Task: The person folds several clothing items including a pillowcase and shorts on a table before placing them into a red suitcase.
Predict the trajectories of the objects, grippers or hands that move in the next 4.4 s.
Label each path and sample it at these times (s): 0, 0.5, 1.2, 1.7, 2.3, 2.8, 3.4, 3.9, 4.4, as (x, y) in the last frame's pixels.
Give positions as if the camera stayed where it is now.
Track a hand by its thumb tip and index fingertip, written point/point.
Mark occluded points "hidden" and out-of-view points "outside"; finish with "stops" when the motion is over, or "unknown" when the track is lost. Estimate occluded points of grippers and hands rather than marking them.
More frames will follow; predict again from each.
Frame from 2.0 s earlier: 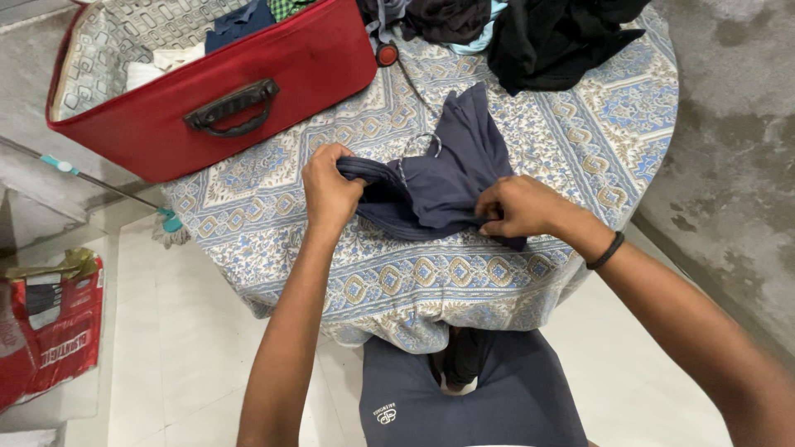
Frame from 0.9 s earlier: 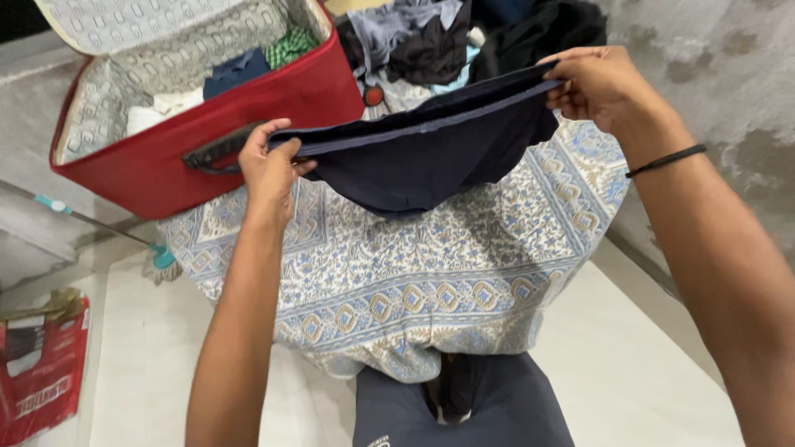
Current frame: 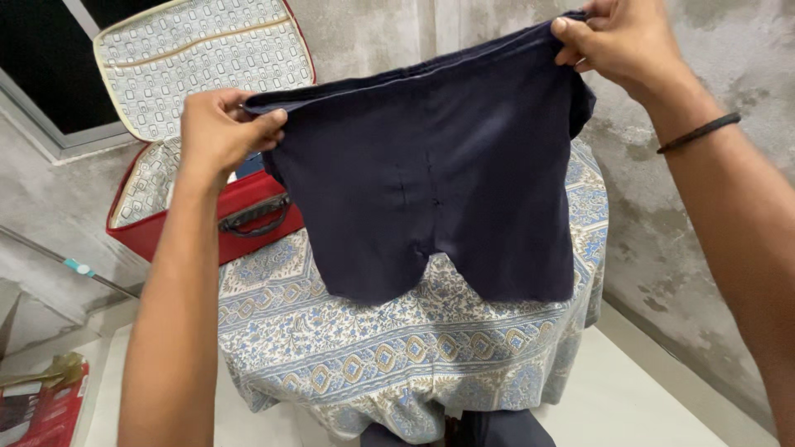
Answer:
navy blue drawstring shorts: (429, 174) (422, 188) (426, 198) (428, 227) (447, 278) (455, 277) (441, 253) (434, 200) (426, 207)
left hand: (278, 105)/(271, 104) (276, 108)/(267, 124) (282, 143)/(293, 137) (268, 179)/(279, 176) (420, 208)/(419, 225) (397, 201)/(453, 227) (415, 245)/(392, 198) (385, 153)/(368, 150) (393, 130)/(369, 119)
right hand: (559, 21)/(570, 23) (556, 60)/(556, 69) (551, 92)/(563, 81) (561, 119)/(550, 112) (429, 216)/(441, 211) (433, 227)/(428, 216) (455, 185)/(440, 176) (474, 113)/(468, 106) (470, 135)/(471, 109)

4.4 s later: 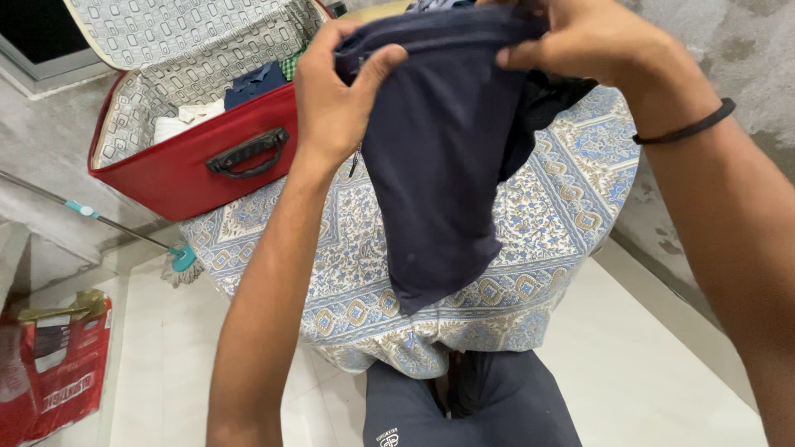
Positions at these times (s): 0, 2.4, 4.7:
navy blue drawstring shorts: (441, 149) (581, 134) (451, 164)
left hand: (404, 51)/(373, 36) (534, 289)/(521, 288) (269, 191)/(273, 191)
right hand: (498, 57)/(500, 21) outside unknown

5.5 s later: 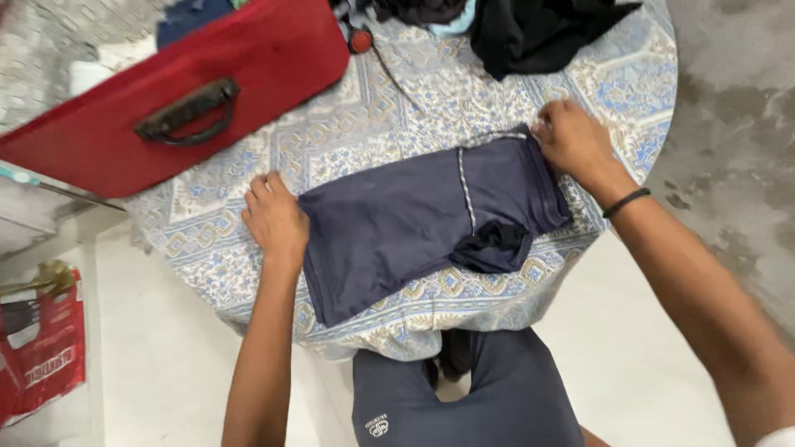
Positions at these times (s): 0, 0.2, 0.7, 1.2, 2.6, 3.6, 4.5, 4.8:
left hand: (303, 199)/(284, 178) (391, 236)/(386, 227) (453, 253)/(444, 246) (490, 240)/(480, 224) (436, 256)/(434, 251) (430, 260)/(433, 253) (471, 267)/(470, 256) (508, 254)/(498, 249)
right hand: (533, 130)/(540, 122) (513, 184)/(512, 175) (500, 239)/(496, 228) (517, 233)/(524, 226) (485, 244)/(483, 234) (460, 245)/(478, 230) (542, 250)/(534, 240) (525, 276)/(525, 259)

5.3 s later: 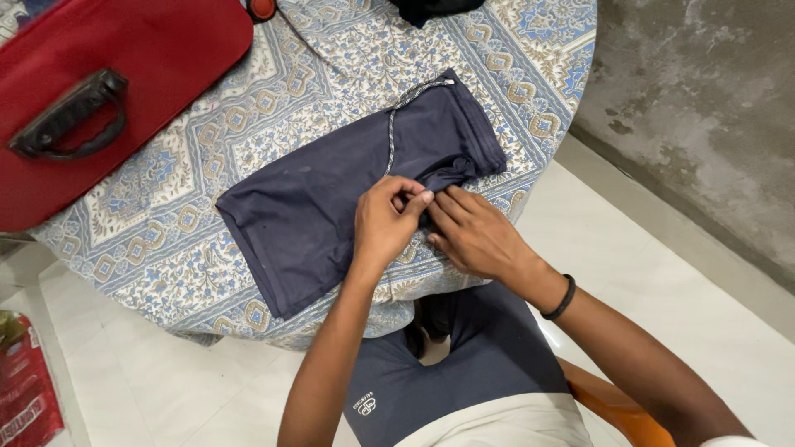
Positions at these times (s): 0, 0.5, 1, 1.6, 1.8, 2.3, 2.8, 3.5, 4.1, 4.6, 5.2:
navy blue drawstring shorts: (354, 186) (351, 184) (353, 185) (352, 185) (356, 185) (356, 189) (345, 202) (350, 202) (357, 199) (363, 199) (363, 200)
left hand: (428, 194)/(420, 191) (423, 181)/(415, 181) (425, 188)/(418, 185) (429, 198)/(423, 191) (429, 214)/(432, 196) (405, 236)/(390, 213) (339, 274)/(341, 252) (318, 281)/(267, 238) (298, 242)/(250, 218) (248, 212)/(215, 197) (240, 201)/(221, 204)
right hand: (433, 237)/(431, 204) (420, 234)/(416, 204) (418, 210)/(433, 189) (425, 219)/(445, 185) (431, 233)/(451, 190) (481, 189)/(468, 163) (486, 197)/(463, 186) (410, 182)/(399, 175) (324, 242)/(305, 194) (293, 278)/(276, 228) (271, 333)/(254, 307)

